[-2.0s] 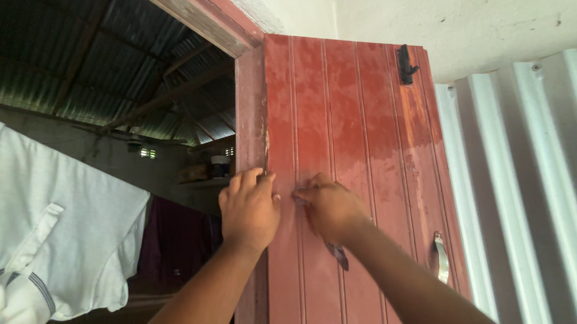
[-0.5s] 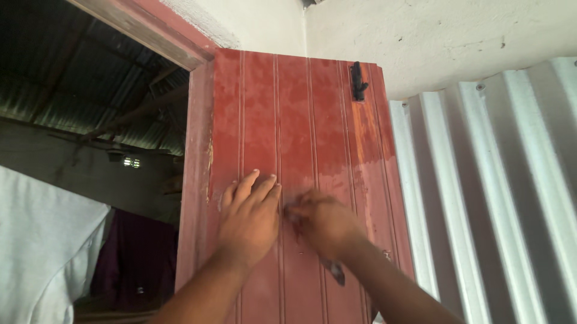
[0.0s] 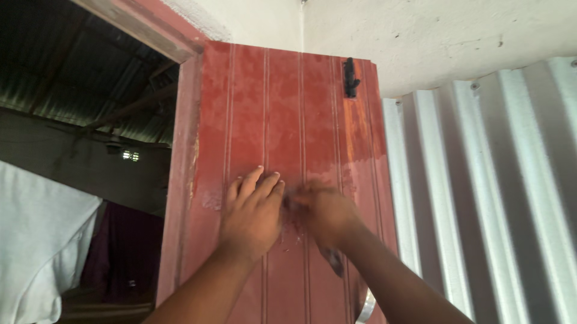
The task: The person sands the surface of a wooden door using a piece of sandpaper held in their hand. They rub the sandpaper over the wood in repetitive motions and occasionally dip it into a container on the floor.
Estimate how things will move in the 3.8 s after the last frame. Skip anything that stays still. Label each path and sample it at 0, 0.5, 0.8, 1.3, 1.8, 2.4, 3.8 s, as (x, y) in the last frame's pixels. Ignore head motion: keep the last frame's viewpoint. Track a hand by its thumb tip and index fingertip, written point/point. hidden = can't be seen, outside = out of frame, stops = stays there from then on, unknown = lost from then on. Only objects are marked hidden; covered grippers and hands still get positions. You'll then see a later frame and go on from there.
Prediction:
dark piece of sandpaper: (328, 253) (346, 254) (318, 182) (334, 178) (344, 178) (388, 244) (404, 228)
left hand: (274, 204)/(279, 181) (287, 201)/(291, 180) (299, 202)/(301, 182) (311, 208)/(315, 185) (319, 208)/(323, 187) (338, 203)/(341, 181) (354, 191)/(342, 178)
right hand: (299, 210)/(290, 200) (321, 214)/(304, 201) (328, 200)/(312, 178) (339, 199)/(331, 175) (352, 189)/(338, 171) (374, 196)/(353, 182) (388, 185)/(369, 179)

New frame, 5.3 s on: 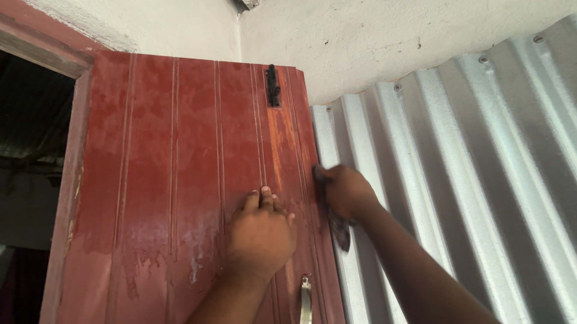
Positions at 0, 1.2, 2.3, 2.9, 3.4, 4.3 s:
dark piece of sandpaper: (335, 221) (308, 219) (290, 225) (276, 221) (268, 228) (257, 248)
left hand: (290, 217)/(272, 201) (283, 229)/(271, 198) (275, 249)/(267, 210) (271, 265)/(242, 209) (259, 269)/(233, 211) (228, 265)/(214, 215)
right hand: (328, 183)/(320, 175) (308, 226)/(300, 217) (294, 238)/(280, 231) (283, 237)/(270, 213) (277, 241)/(265, 217) (280, 271)/(257, 245)

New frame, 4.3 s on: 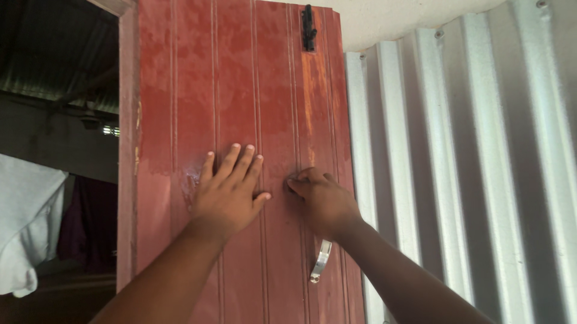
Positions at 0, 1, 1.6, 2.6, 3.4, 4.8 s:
dark piece of sandpaper: (290, 184) (266, 175) (265, 190) (257, 190) (251, 184) (225, 188)
left hand: (268, 195)/(256, 155) (246, 203)/(236, 167) (206, 207)/(199, 171) (205, 206)/(196, 174) (209, 212)/(204, 178) (199, 214)/(198, 185)
right hand: (308, 203)/(289, 182) (279, 198)/(261, 173) (286, 212)/(264, 193) (260, 197)/(254, 189) (257, 198)/(249, 184) (242, 204)/(219, 190)

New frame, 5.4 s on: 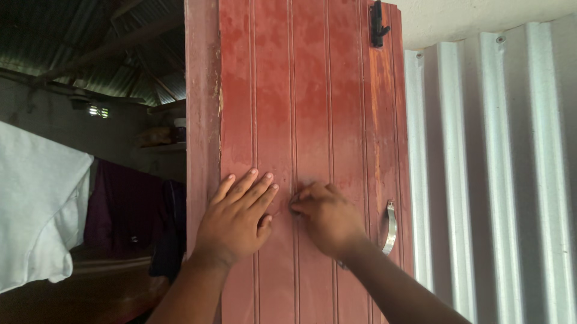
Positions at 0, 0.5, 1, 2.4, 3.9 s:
dark piece of sandpaper: (297, 201) (288, 198) (277, 200) (252, 199) (236, 178)
left hand: (268, 216)/(273, 185) (266, 218)/(270, 185) (252, 207)/(252, 176) (230, 198)/(213, 167) (224, 202)/(217, 172)
right hand: (307, 214)/(292, 205) (299, 213)/(283, 201) (293, 217)/(273, 202) (271, 216)/(248, 200) (249, 201)/(231, 180)

